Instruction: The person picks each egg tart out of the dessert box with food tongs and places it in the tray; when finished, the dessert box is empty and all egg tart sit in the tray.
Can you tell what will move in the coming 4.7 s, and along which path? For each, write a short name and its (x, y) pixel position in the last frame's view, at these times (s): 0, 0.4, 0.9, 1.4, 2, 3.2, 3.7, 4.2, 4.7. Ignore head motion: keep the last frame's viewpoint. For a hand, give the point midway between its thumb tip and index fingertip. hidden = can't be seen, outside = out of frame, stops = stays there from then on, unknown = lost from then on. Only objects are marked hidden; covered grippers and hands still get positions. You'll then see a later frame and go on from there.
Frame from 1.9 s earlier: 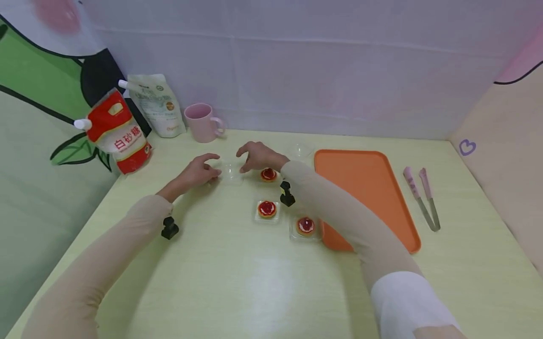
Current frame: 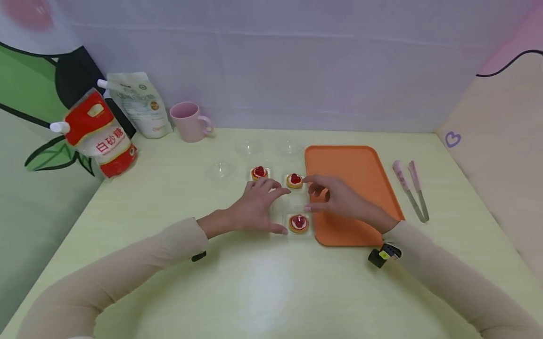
left hand: (281, 211) (289, 222) (288, 221) (287, 221) (285, 218) (285, 217) (285, 217) stops
right hand: (296, 196) (300, 213) (299, 218) (296, 221) (293, 220) (292, 220) (292, 218) (292, 216) (295, 211)

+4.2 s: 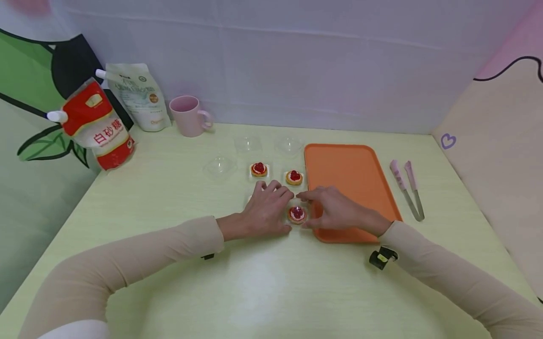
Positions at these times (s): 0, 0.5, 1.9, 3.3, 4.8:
clear plastic dome lid: (297, 213) (297, 209) (294, 179) (231, 163) (218, 192)
left hand: (284, 213) (287, 211) (278, 171) (214, 153) (205, 187)
right hand: (291, 212) (295, 207) (301, 177) (235, 157) (222, 184)

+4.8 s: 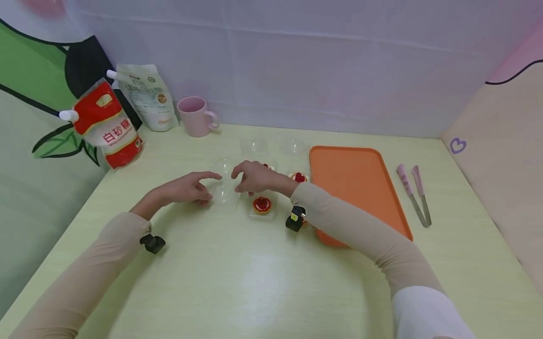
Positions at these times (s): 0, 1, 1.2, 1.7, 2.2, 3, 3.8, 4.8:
pink-tipped metal food tongs: (416, 196) (416, 196) (416, 196) (416, 196) (416, 196) (416, 196) (421, 187) (315, 154)
left hand: (210, 187) (205, 189) (202, 188) (195, 181) (216, 163) (251, 166) (253, 168) (254, 170)
right hand: (227, 185) (223, 187) (225, 185) (241, 170) (306, 144) (402, 172) (409, 184) (302, 159)

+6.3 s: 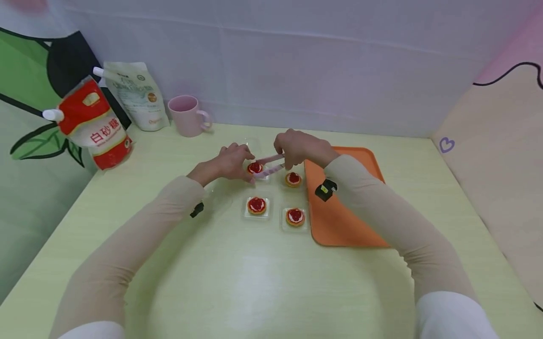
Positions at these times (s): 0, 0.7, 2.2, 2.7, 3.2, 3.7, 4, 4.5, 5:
pink-tipped metal food tongs: (281, 160) (266, 150) (265, 151) (266, 146) (264, 146) (263, 146) (264, 145) (266, 146) (271, 144)
right hand: (275, 164) (249, 147) (250, 162) (252, 155) (251, 156) (250, 158) (250, 160) (251, 161) (256, 156)

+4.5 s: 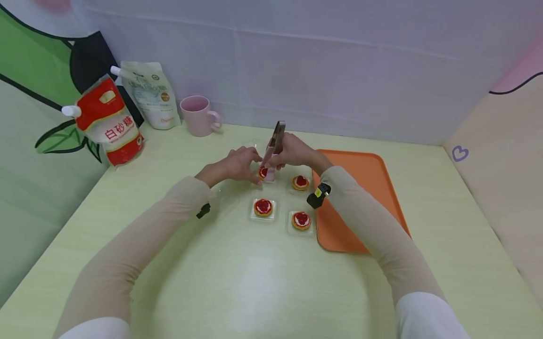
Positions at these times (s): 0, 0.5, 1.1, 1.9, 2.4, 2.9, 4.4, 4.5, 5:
pink-tipped metal food tongs: (274, 148) (279, 146) (314, 133) (362, 144) (361, 152) (361, 151) (355, 144) (350, 145) (326, 156)
egg tart with red topping: (266, 172) (268, 171) (293, 154) (338, 161) (339, 169) stops
right hand: (258, 162) (264, 158) (294, 143) (338, 151) (340, 157) (340, 157) (331, 150) (326, 151) (307, 163)

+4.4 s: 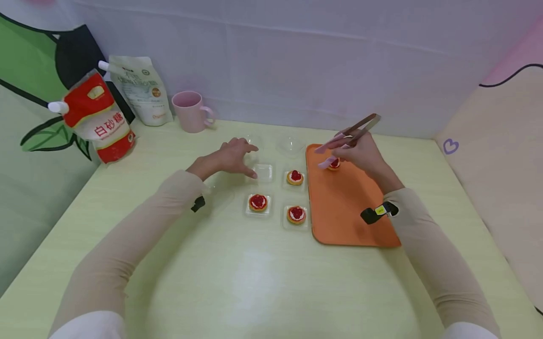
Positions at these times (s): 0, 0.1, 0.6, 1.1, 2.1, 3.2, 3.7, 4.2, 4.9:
pink-tipped metal food tongs: (348, 138) (343, 139) (320, 150) (313, 155) (312, 157) (327, 145) (360, 138) (377, 136) (379, 147)
egg tart with red topping: (294, 177) (294, 177) (294, 177) (294, 177) (295, 176) (304, 164) (334, 155) (353, 152) (355, 164)
left hand: (251, 164) (252, 163) (274, 169) (282, 174) stops
right hand: (325, 145) (320, 146) (301, 158) (296, 163) (294, 168) (307, 154) (337, 144) (355, 143) (358, 152)

